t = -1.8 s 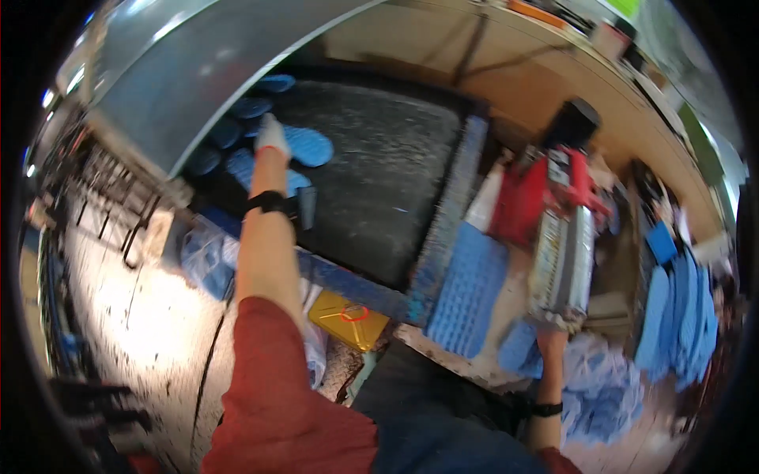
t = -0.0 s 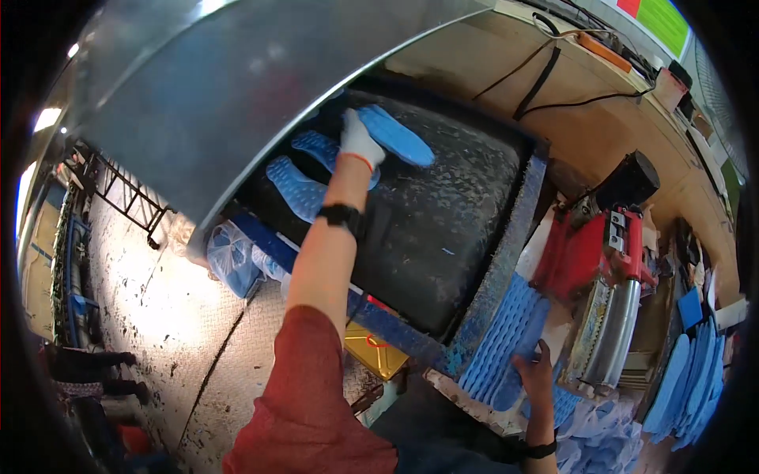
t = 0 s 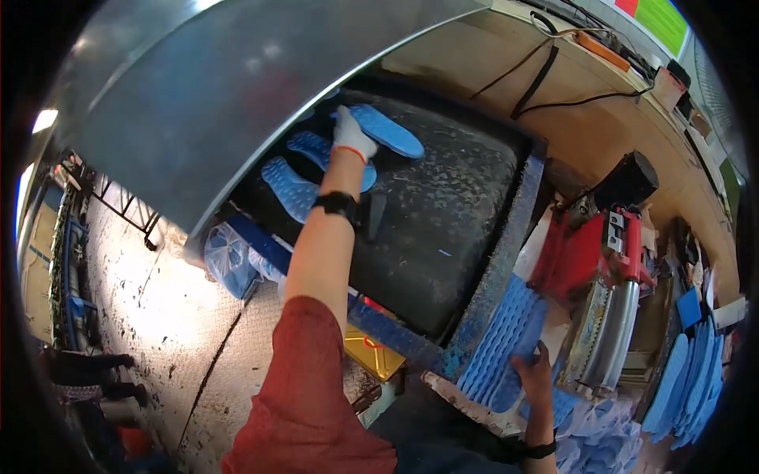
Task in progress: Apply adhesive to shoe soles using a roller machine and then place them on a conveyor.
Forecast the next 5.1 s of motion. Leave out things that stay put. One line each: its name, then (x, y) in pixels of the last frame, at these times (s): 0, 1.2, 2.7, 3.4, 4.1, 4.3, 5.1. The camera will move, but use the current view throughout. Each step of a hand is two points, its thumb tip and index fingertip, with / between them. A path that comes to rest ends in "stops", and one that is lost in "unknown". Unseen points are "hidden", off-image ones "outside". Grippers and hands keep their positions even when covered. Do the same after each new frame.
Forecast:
blue shoe sole: (385, 130) (363, 129) stops
blue shoe sole: (524, 350) (601, 315) (390, 103) stops
blue shoe sole: hidden hidden hidden (606, 327) (510, 368) (450, 283) (404, 251)
blue shoe sole: hidden hidden hidden hidden hidden (506, 343) (612, 318)
left hand: (372, 135)/(343, 110) (583, 287)/(581, 258) (391, 188)/(419, 181) (608, 313)/(614, 269) (495, 330)/(519, 330) (409, 262)/(441, 255) (579, 331)/(579, 267)
right hand: (511, 357)/(534, 339) (596, 370)/(610, 356) (558, 370)/(569, 359) (617, 367)/(631, 350) (515, 358)/(529, 341) (504, 351)/(533, 329) (635, 360)/(645, 342)

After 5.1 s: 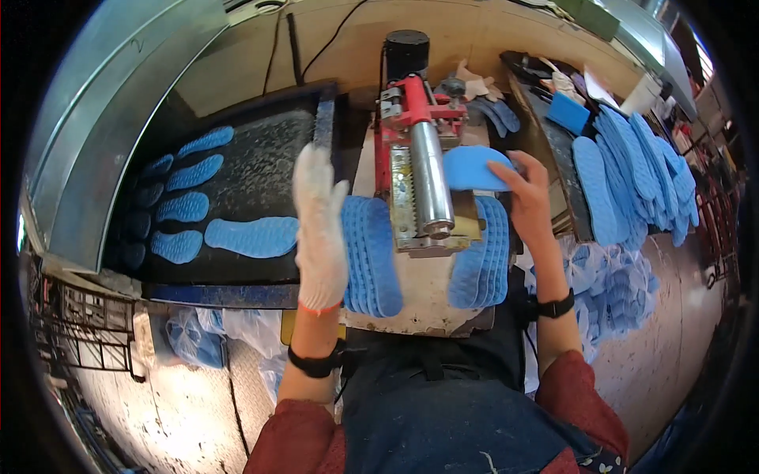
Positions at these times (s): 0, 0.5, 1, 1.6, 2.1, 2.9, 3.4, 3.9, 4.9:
blue shoe sole: (467, 168) (429, 177) (374, 274) (258, 187) (248, 191) stops
blue shoe sole: hidden hidden hidden hidden (467, 174) (396, 226) (277, 147) (268, 149) (262, 151)
blue shoe sole: hidden hidden hidden hidden hidden hidden (409, 257) (511, 209) (390, 238)
left hand: (312, 191)/(310, 150) (364, 165)/(371, 144) (312, 242)/(347, 229) (243, 179)/(232, 180) (332, 167)/(350, 139) (350, 216)/(379, 208) (255, 140)/(255, 136) (247, 131)/(244, 133) (355, 223)/(381, 210)
right hand: (517, 185)/(502, 162) (494, 222)/(500, 205) (479, 242)/(484, 225) (483, 243)/(487, 230) (512, 188)/(500, 166) (429, 263)/(429, 239) (403, 259)/(415, 234) (504, 231)/(504, 208) (473, 259)/(474, 239)

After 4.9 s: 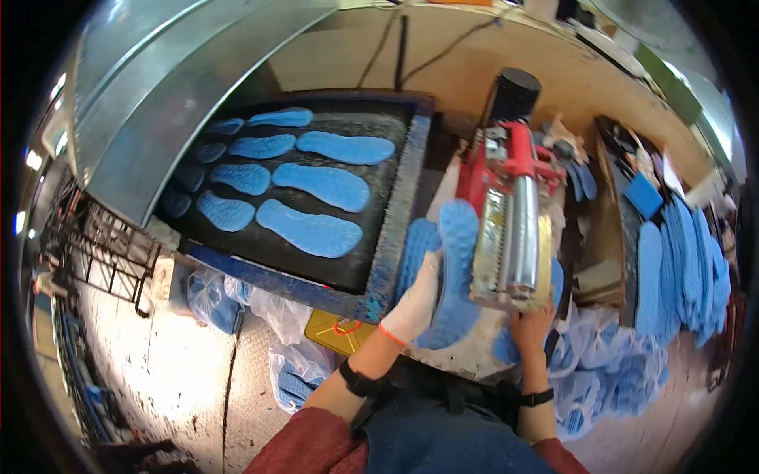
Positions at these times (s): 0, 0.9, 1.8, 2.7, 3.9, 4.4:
blue shoe sole: (453, 275) (352, 120) stops
left hand: (428, 253)/(453, 246) (339, 96)/(341, 101) (400, 202)/(407, 209) (473, 277)/(451, 255) (466, 275)/(453, 245) (468, 270)/(459, 249)
right hand: (517, 311)/(524, 292) (509, 324)/(530, 297) (504, 290)/(538, 259) (488, 296)/(504, 274) (501, 297)/(509, 278) (521, 288)/(526, 274)

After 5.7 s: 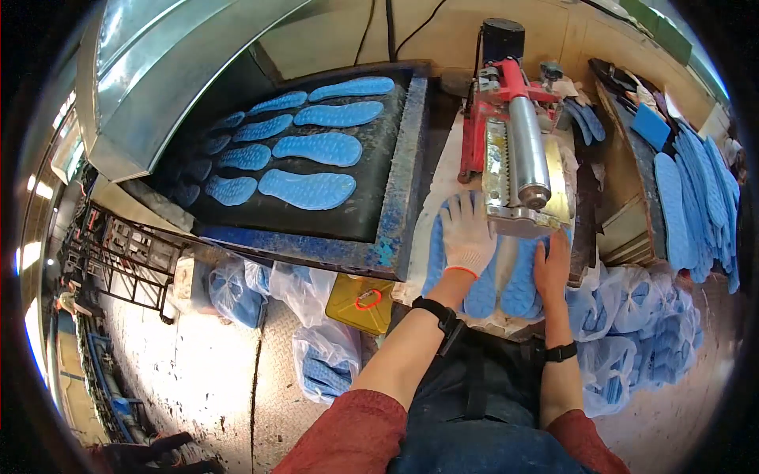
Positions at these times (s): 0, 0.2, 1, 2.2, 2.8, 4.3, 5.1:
left hand: (488, 224)/(472, 190) (486, 219)/(470, 189) (488, 217)/(471, 188) (474, 227)/(462, 215) (483, 223)/(470, 211) (488, 220)/(471, 194) (489, 221)/(471, 193)
right hand: (541, 244)/(550, 226) (539, 241)/(548, 222) (543, 237)/(553, 220) (523, 243)/(535, 223) (530, 241)/(544, 221) (537, 242)/(548, 221) (538, 241)/(549, 222)

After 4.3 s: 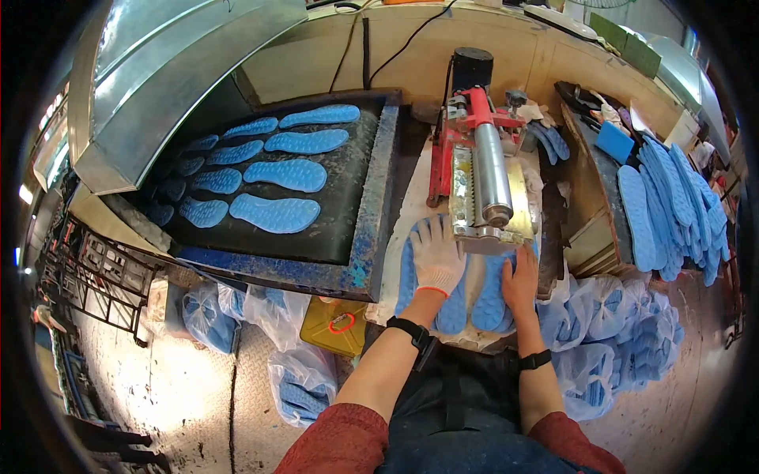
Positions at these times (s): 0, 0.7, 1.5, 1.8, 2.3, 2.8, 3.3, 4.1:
blue shoe sole: hidden hidden (490, 286) (490, 286) (447, 293) hidden hidden (423, 157)
left hand: (460, 243)/(444, 219) (461, 244)/(444, 218) (458, 246)/(446, 222) (452, 251)/(440, 232) (441, 270)/(439, 260) (468, 178)/(462, 173) (462, 196)/(458, 186) (430, 166)/(432, 154)
right hand: (509, 262)/(518, 242) (509, 261)/(520, 243) (495, 266)/(519, 241) (502, 259)/(517, 243) (465, 285)/(465, 279) (492, 276)/(489, 269) (490, 272)/(487, 264) (477, 278)/(481, 279)

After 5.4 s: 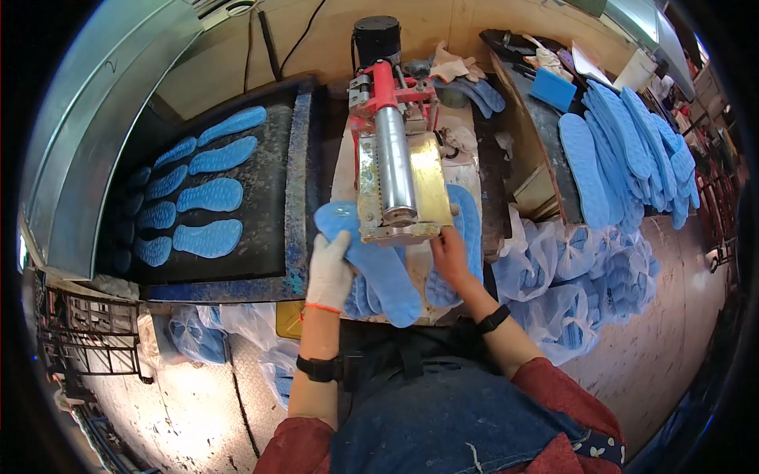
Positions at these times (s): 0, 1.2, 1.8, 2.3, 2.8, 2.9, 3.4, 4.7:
blue shoe sole: (370, 261) (369, 256) (391, 254) (393, 257) (396, 284) (392, 291) (380, 302) (450, 243)
left hand: (344, 231)/(344, 216) (313, 266)/(335, 254) (348, 268)/(358, 262) (355, 266)/(370, 262) (367, 281)/(368, 263) (370, 290)/(370, 270) (364, 308)/(366, 293) (309, 199)/(301, 172)
right hand: (431, 236)/(432, 232) (443, 253)/(428, 242) (445, 251)/(439, 249) (442, 260)/(430, 240) (469, 283)/(436, 290) (454, 275)/(419, 294) (400, 299)/(374, 295) (478, 219)/(442, 217)

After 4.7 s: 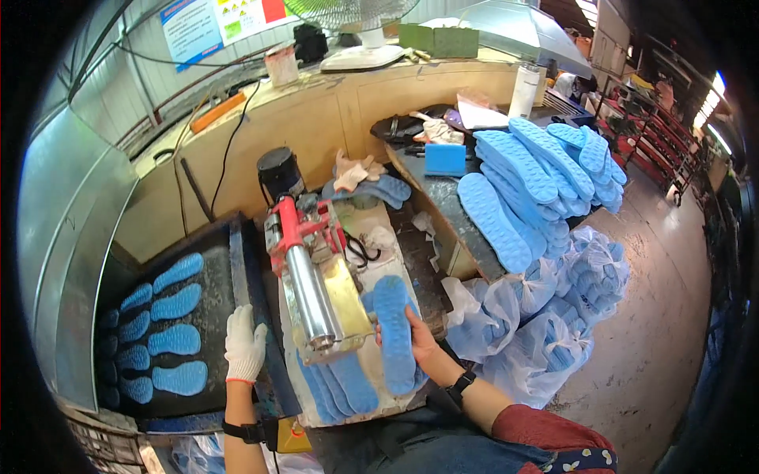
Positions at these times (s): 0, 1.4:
blue shoe sole: (395, 333) (327, 294)
left hand: (260, 329)/(247, 307) (264, 287)/(269, 250)
right hand: (412, 304)/(381, 313) (370, 310)/(346, 274)

